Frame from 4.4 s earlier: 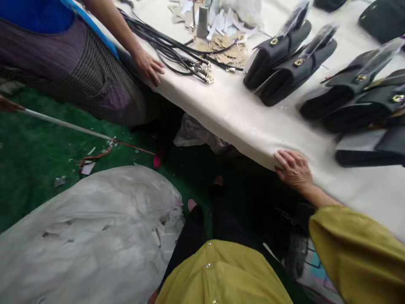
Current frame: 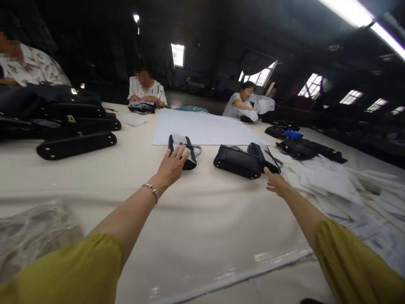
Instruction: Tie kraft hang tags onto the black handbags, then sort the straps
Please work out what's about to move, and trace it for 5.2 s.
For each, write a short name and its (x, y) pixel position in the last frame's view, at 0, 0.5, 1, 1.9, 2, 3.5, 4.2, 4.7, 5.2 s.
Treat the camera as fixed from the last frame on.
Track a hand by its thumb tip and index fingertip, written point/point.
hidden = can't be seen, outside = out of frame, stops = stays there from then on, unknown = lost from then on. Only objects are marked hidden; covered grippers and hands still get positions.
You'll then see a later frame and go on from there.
black handbag with wrapped handle: (182, 152) (175, 155) (165, 162) (165, 194) (162, 198) outside stops
black handbag with wrapped handle: (237, 162) (236, 160) (234, 166) (228, 180) (236, 194) (210, 285) stops
left hand: (177, 167)/(187, 153) (162, 176)/(165, 166) (178, 172)/(186, 164) (175, 214)/(176, 214) (177, 204)/(177, 207) unknown
right hand: (263, 167)/(269, 173) (251, 166)/(252, 171) (248, 166)/(251, 164) (226, 178)/(230, 182) (234, 167)/(236, 175) unknown

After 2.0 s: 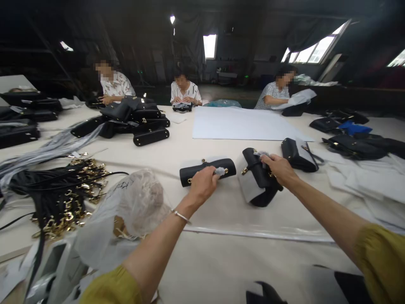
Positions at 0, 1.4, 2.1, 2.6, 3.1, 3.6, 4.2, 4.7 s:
black handbag with wrapped handle: (206, 172) (197, 229) stops
black handbag with wrapped handle: (259, 177) (236, 221) stops

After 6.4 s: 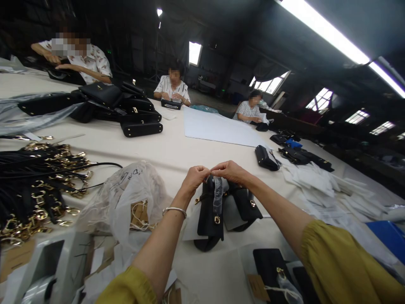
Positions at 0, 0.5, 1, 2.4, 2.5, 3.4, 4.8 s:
black handbag with wrapped handle: (210, 213) (210, 213) (210, 213) (210, 213) (210, 213) (210, 213) (216, 206)
kraft hang tag with string: hidden hidden hidden (213, 190) (214, 190) (234, 179) (199, 184)
left hand: (209, 173)/(208, 176) (210, 169)/(212, 174) (210, 171)/(209, 176) (207, 175)/(207, 170) (208, 180)/(206, 168) (219, 176)/(213, 169) (196, 183)/(195, 184)
right hand: (212, 175)/(211, 175) (213, 176)/(214, 178) (212, 175)/(213, 177) (224, 179)/(223, 172) (226, 183)/(223, 173) (232, 177)/(235, 179) (209, 190)/(216, 197)

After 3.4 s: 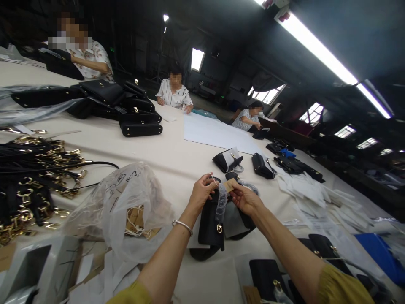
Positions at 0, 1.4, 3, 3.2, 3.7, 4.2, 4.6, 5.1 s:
black handbag with wrapped handle: (211, 220) (214, 212) (284, 216) stops
kraft hang tag with string: (231, 185) (196, 189) (271, 201) stops
left hand: (218, 182)/(212, 174) (194, 188)/(193, 189) outside outside unknown
right hand: (231, 184)/(233, 186) (208, 196)/(215, 204) (296, 205)/(296, 197) (288, 208)/(286, 196) outside outside unknown

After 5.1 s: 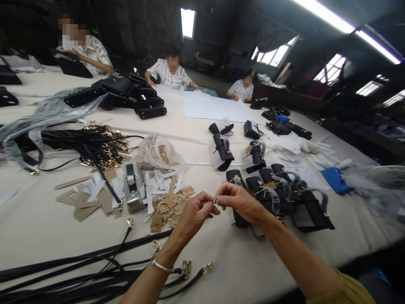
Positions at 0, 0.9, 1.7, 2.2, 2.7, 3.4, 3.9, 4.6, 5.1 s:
black handbag with wrapped handle: (221, 152) (221, 152) (221, 152) (221, 152) (221, 152) (221, 152) (225, 153) (246, 161) (244, 158)
kraft hang tag with string: (212, 211) (229, 181) (228, 148) (231, 148) (229, 136) (216, 137) (213, 141) (235, 156) (235, 156)
left hand: (214, 201)/(214, 204) (224, 169)/(225, 172) (225, 141)/(224, 144) (217, 136)/(214, 139) (215, 132)/(217, 133) (220, 135)/(219, 131) (214, 138)/(212, 135) (199, 160)/(201, 155) (200, 160)/(201, 154)
right hand: (216, 199)/(219, 197) (237, 171)/(236, 177) (226, 143)/(222, 143) (231, 137)/(232, 139) (227, 136)/(227, 133) (222, 136)/(224, 139) (228, 142)/(226, 135) (243, 144)/(244, 146) (223, 139)/(225, 136)

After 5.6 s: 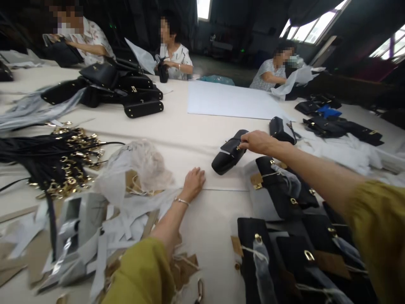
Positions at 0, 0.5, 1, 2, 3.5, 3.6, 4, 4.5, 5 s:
black handbag with wrapped handle: (230, 153) (219, 210) stops
kraft hang tag with string: hidden (171, 249) (170, 252) outside (238, 170) (225, 173) (216, 170) (212, 171) (196, 185)
left hand: (205, 180)/(206, 172) (164, 252)/(166, 251) (165, 253)/(164, 260) outside/(140, 276) (207, 167)/(205, 173) unknown
right hand: (239, 147)/(244, 148) (235, 217)/(237, 213) (209, 262)/(205, 246) outside (232, 173)/(227, 167) (229, 177)/(224, 167) (218, 170)/(223, 178) (218, 178)/(221, 179) (218, 193)/(221, 169)

